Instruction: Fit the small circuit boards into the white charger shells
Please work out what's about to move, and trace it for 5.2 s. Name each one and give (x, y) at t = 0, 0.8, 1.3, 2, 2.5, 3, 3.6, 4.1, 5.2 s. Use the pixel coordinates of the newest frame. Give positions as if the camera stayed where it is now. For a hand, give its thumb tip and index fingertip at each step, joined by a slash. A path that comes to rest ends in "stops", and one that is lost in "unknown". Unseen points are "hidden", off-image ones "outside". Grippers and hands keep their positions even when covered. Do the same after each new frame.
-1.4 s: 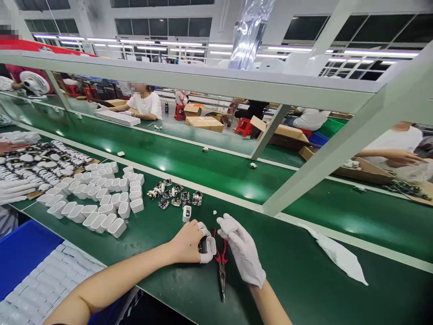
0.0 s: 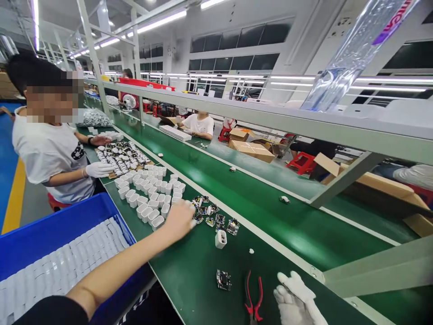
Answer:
white charger shell: hidden (196, 220) (207, 262) (230, 268) (230, 262) (226, 261) (231, 267) stops
circuit board with white cap: hidden (259, 264) (237, 267) (258, 273) (254, 274) (249, 274) (249, 272) (240, 271) (235, 269)
left hand: (197, 222)/(197, 218) (200, 231)/(200, 229) (200, 272)/(209, 259) (234, 281)/(233, 264) (232, 276)/(235, 265) (234, 281)/(233, 258) (233, 287)/(239, 263) (232, 286)/(240, 265) (224, 279)/(236, 265)

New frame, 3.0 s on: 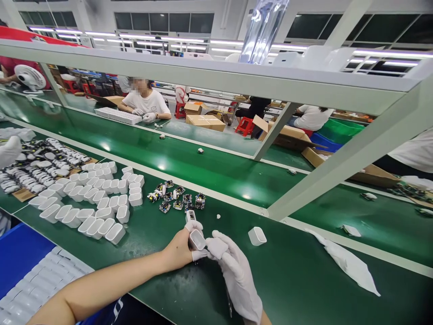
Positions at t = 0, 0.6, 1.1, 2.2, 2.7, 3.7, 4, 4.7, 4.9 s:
white charger shell: (197, 240) (203, 244) (200, 246) (201, 246) (199, 244) (200, 245) (200, 246) (203, 248) (204, 251)
circuit board with white cap: (216, 247) (217, 243) (209, 247) (205, 247) (202, 245) (203, 246) (202, 248) (206, 248) (207, 251)
left hand: (206, 256)/(203, 234) (207, 261)/(209, 236) (205, 262)/(209, 239) (198, 257)/(206, 239) (198, 252)/(206, 237) (197, 254)/(205, 238) (197, 255)/(205, 239) (204, 254)/(210, 240) (205, 258)/(212, 243)
right hand: (221, 250)/(216, 233) (217, 247)/(223, 229) (209, 255)/(211, 234) (208, 254)/(206, 237) (207, 253)/(205, 233) (210, 252)/(206, 235) (208, 253)/(200, 237) (205, 255)/(203, 232) (206, 257)/(202, 233)

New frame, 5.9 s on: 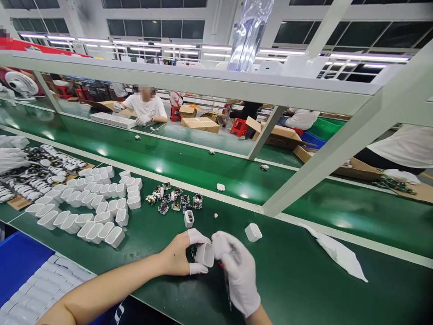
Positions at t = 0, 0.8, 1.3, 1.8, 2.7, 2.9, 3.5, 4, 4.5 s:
white charger shell: (204, 255) (202, 246) (203, 246) (204, 249) (202, 242) (201, 244) (202, 249) (202, 247) (206, 251)
circuit board with white cap: (219, 247) (207, 246) (206, 247) (207, 248) (219, 251) (211, 250) (205, 250) stops
left hand: (207, 271)/(209, 245) (204, 258)/(207, 238) (202, 257)/(206, 238) (206, 258)/(209, 240) (203, 254)/(206, 234) (203, 254)/(206, 233) (201, 257)/(209, 238) (200, 254)/(207, 237) (208, 263)/(210, 241)
right hand: (221, 247)/(220, 233) (208, 252)/(209, 234) (202, 257)/(207, 230) (204, 248)/(204, 229) (216, 256)/(220, 238) (211, 258)/(214, 238) (206, 255)/(206, 237) (201, 256)/(206, 233) (201, 249)/(200, 237)

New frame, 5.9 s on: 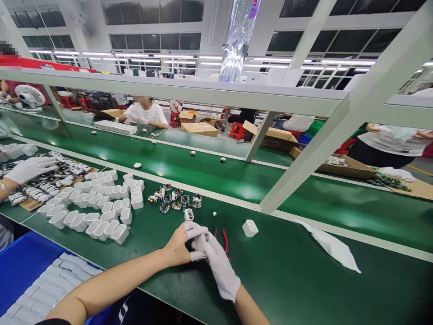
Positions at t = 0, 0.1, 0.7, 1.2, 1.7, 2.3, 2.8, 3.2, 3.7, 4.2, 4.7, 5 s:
white charger shell: (200, 243) (212, 249) (238, 257) (217, 261) (158, 265) (147, 286) (185, 207) (197, 184) (176, 183) stops
circuit board with white cap: hidden hidden hidden hidden hidden hidden hidden (196, 184) (176, 185) stops
left hand: (206, 253)/(209, 233) (212, 253)/(211, 223) (250, 281)/(247, 228) (216, 270)/(223, 238) (192, 276)/(200, 236) (187, 274)/(196, 256) (177, 270)/(180, 240) (167, 261)/(169, 241) (166, 259)/(170, 241) (173, 265)/(175, 238) (192, 253)/(182, 226) (189, 247)/(182, 225)
right hand: (202, 238)/(195, 230) (210, 236)/(197, 230) (234, 241)/(230, 241) (226, 235)/(212, 242) (205, 258)/(210, 227) unknown

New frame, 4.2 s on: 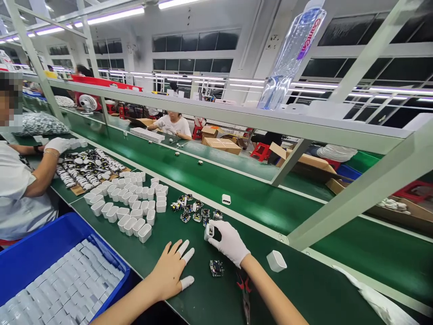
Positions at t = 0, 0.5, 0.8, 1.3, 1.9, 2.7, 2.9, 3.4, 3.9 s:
circuit board with white cap: (190, 202) (190, 202) (190, 202) (195, 206) (204, 214) (231, 254) (230, 255) (232, 262) (233, 260)
left hand: (191, 277)/(194, 249) (210, 271)/(201, 239) (208, 263)/(201, 238) (197, 215)/(195, 212) (208, 214)/(204, 213) (230, 254)/(225, 250) (229, 256)/(224, 251) (231, 253)/(225, 250) (231, 250)/(230, 247)
right hand: (211, 238)/(209, 222) (225, 259)/(224, 244) (224, 252)/(225, 244) (225, 253)/(224, 242) (228, 245)/(227, 233) (229, 255)/(236, 269) (229, 256)/(237, 272) (233, 252)/(230, 267) (232, 249)/(232, 266)

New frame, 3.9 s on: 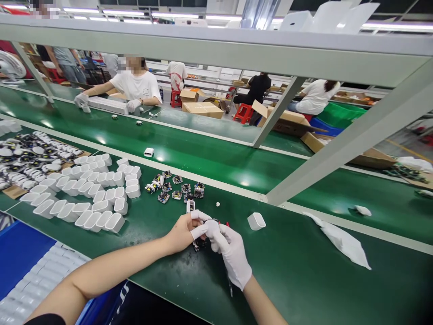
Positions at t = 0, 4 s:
left hand: (211, 228)/(211, 223) (200, 237)/(205, 227)
right hand: (211, 227)/(213, 242) (196, 256)/(201, 239)

